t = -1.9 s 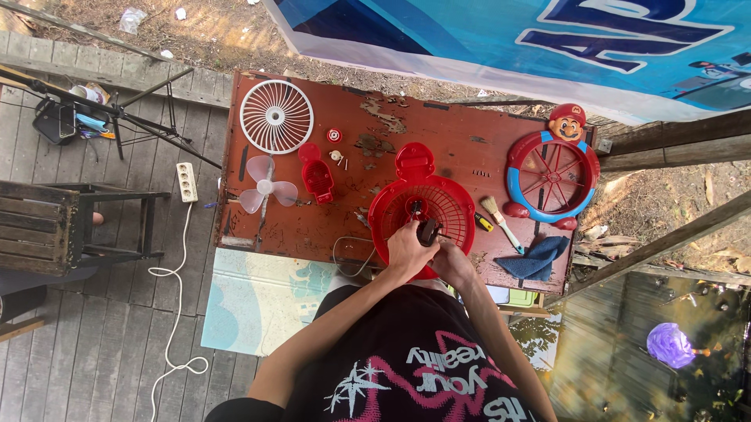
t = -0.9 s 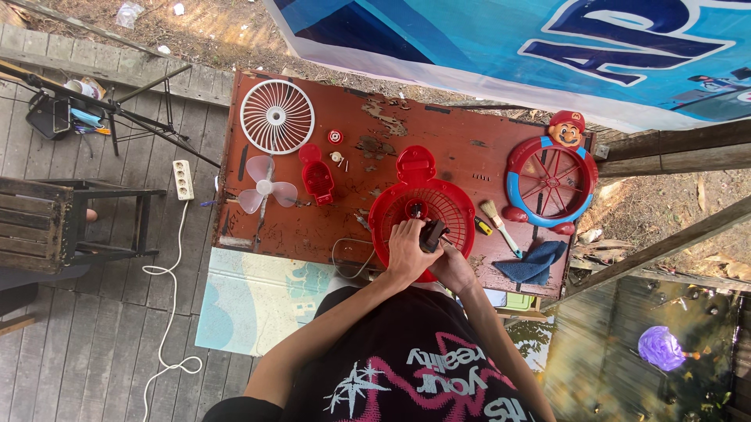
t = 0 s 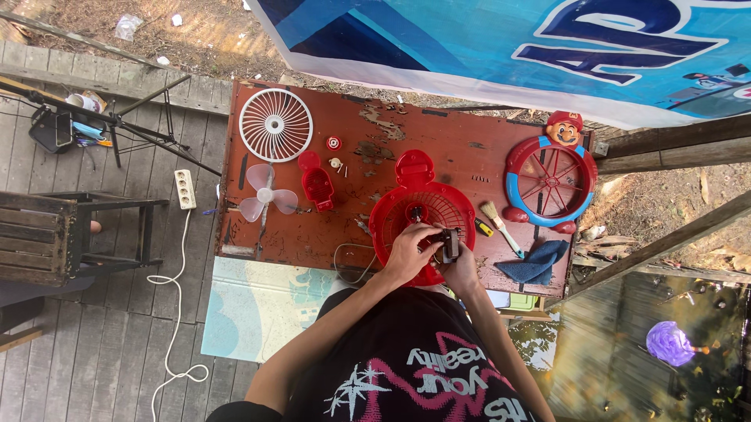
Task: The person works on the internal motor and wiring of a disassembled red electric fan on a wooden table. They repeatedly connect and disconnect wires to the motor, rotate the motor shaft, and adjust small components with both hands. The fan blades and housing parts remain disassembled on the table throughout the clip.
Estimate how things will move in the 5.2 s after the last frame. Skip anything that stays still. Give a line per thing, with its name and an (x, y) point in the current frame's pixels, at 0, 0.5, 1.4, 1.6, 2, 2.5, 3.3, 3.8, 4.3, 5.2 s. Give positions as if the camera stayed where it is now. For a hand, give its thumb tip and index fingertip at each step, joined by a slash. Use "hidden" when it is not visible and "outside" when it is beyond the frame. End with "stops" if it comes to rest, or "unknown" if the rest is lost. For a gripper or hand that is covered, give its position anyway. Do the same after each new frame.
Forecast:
fan motor with coil: (448, 245) (443, 245) (436, 242) (431, 240) (428, 240) (423, 241) stops
left hand: (440, 245)/(439, 230) (432, 243)/(433, 233) (438, 237)/(438, 231) (425, 232)/(433, 228) (421, 230)/(429, 225) (423, 233)/(427, 229) (418, 228)/(423, 228) (414, 223)/(424, 227) (425, 234)/(423, 227) (423, 241)/(426, 230)
right hand: (455, 238)/(439, 230) (457, 241)/(436, 231) (450, 237)/(442, 228) (447, 234)/(443, 228) (440, 240)/(438, 229) (438, 241)/(435, 228) (439, 240)/(432, 230) (436, 239)/(431, 228) (447, 235)/(436, 226) (437, 240)/(435, 224)

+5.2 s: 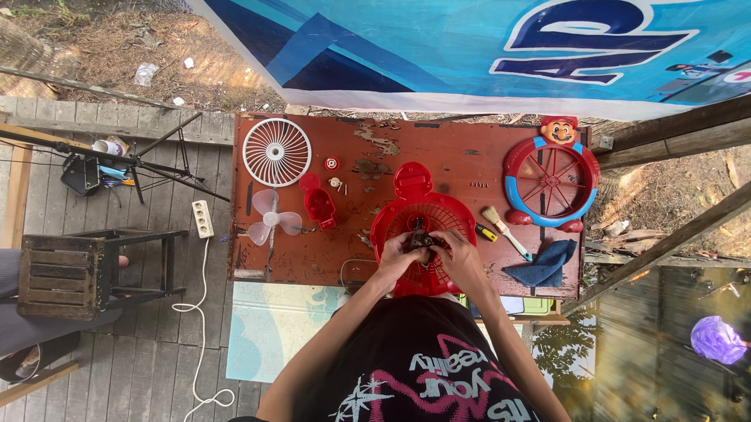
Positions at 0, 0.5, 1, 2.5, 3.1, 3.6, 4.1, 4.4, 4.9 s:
left hand: (423, 250)/(426, 239) (424, 253)/(426, 242) (419, 250)/(419, 239) (417, 249)/(418, 235) (400, 239)/(416, 238) (404, 239)/(417, 239) (406, 227)/(425, 240) (410, 231)/(422, 241) (409, 228)/(414, 229)
right hand: (434, 248)/(431, 232) (431, 254)/(426, 232) (435, 250)/(431, 234) (437, 245)/(440, 233) (432, 245)/(435, 258) (430, 248)/(433, 255) (435, 245)/(425, 244) stops

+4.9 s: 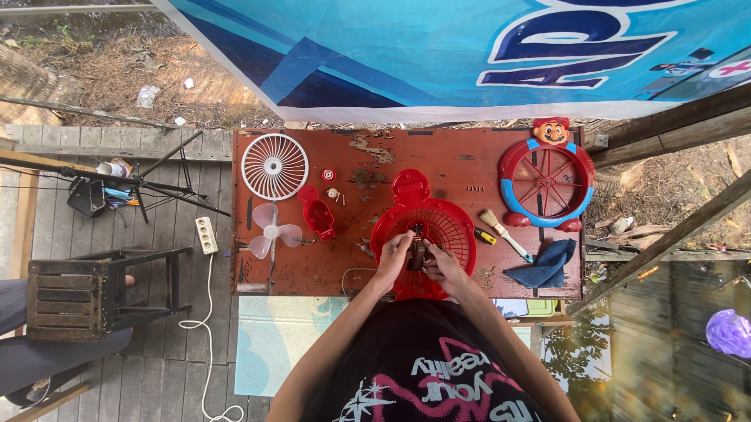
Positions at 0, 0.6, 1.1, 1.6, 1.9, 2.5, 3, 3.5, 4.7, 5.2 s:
fan motor with coil: (417, 254) (403, 251) (406, 259) (403, 257) (404, 259) (406, 262) (407, 261) (411, 260) (406, 245) (421, 237)
dark motor end bracket: hidden hidden hidden hidden (442, 246) (449, 252) (434, 259) (436, 257) (488, 255) (498, 268)
left hand: (409, 233)/(414, 235) (398, 228)/(413, 238) (411, 235)/(414, 244) (398, 235)/(409, 246) (395, 238)/(406, 245) (403, 245)/(413, 250) (397, 243)/(411, 247) (403, 239)/(417, 244) (422, 245)/(411, 247) (444, 243)/(423, 238)
right hand: (429, 245)/(427, 251) (410, 262)/(414, 255) (412, 263)/(411, 246) (420, 258)/(420, 242) (445, 239)/(438, 244) (434, 252)/(436, 260) (418, 262)/(425, 254) (418, 256)/(423, 254) (474, 245)/(471, 247) (484, 256)/(480, 252)

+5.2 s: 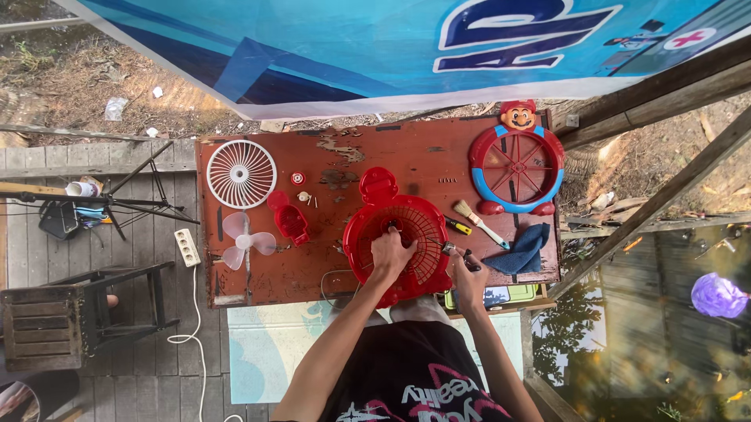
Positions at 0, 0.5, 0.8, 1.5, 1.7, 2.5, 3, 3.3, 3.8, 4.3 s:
fan motor with coil: (394, 237) (407, 251) (394, 248) stops
silver rotor with shaft: (448, 249) (427, 268) (406, 268) (380, 273) (378, 274) (380, 279) stops
dark motor end bracket: (471, 261) (449, 278) (472, 284) (469, 307) (472, 307) (475, 308) (478, 305) (470, 304) (470, 305) (479, 303)
wooden table drawer: (499, 299) (499, 299) (499, 299) (488, 294) stops
left hand: (416, 241)/(396, 238) (420, 250)/(415, 246) (405, 250)/(402, 252) (375, 251)/(382, 270) (374, 252)/(381, 271) (379, 259)/(388, 271) stops
right hand: (455, 251)/(451, 248) (433, 269)/(429, 268) (460, 272)/(451, 282) (449, 305)/(466, 314) (459, 297)/(467, 311) (457, 300)/(469, 312) (457, 297)/(474, 306) (449, 302)/(470, 301) (447, 305)/(467, 306) (464, 292)/(474, 305)

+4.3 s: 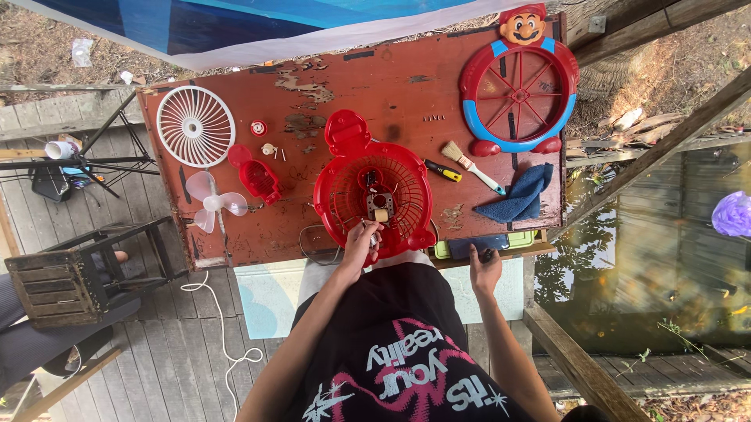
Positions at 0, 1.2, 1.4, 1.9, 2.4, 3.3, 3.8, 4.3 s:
silver rotor with shaft: (373, 240) hidden hidden hidden hidden (403, 256) (384, 246) (389, 240)
dark motor end bracket: (486, 254) (513, 265) (513, 265) (499, 250) (508, 251) (460, 248) (449, 240) (442, 235)
wooden table drawer: (490, 247) (494, 259) (492, 259) (494, 246) (491, 242) (528, 390) stops
left hand: (374, 223)/(381, 229) (453, 271)/(447, 261) (462, 272)/(444, 267) (452, 265)/(439, 253) (441, 277)/(435, 277) (416, 264)/(412, 243) (388, 252)/(404, 234) (389, 245)/(407, 231)
right hand: (471, 243)/(480, 256) (507, 250)/(507, 258) (505, 251)/(506, 259) (468, 251)/(510, 240) (490, 236)/(518, 235) (457, 252)/(443, 238) (455, 244)/(445, 240) (449, 239)/(439, 232)

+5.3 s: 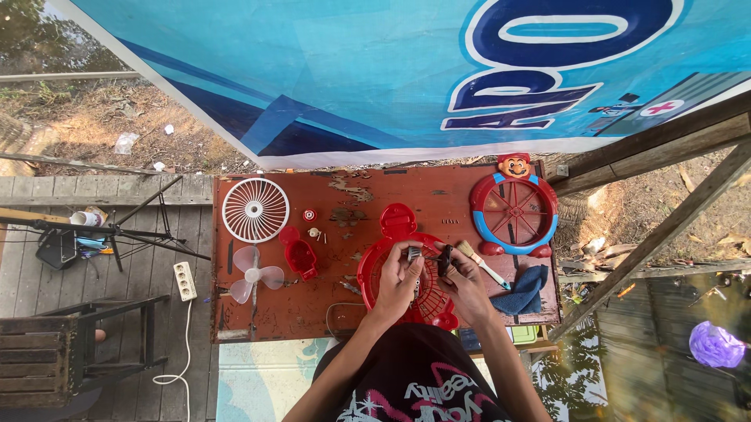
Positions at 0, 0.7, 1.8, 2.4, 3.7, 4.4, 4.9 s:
silver rotor with shaft: (413, 252) (412, 256) (408, 252) (417, 261) (418, 263) (421, 271) (403, 262)
dark motor end bracket: (445, 259) (446, 253) (441, 262) (446, 260) (440, 272) (450, 262) (423, 264)
left hand: (421, 259)/(423, 247) (423, 264)/(420, 249) (411, 256)/(417, 250) (427, 271)/(422, 255) (431, 273)/(428, 250) (429, 271)/(431, 261) (405, 267)/(408, 262)
right hand: (440, 267)/(434, 245) (447, 260)/(438, 244) (448, 261)/(437, 256) (449, 262)/(440, 254) (446, 267)/(428, 262) (451, 258)/(437, 248) (424, 260)/(412, 262)

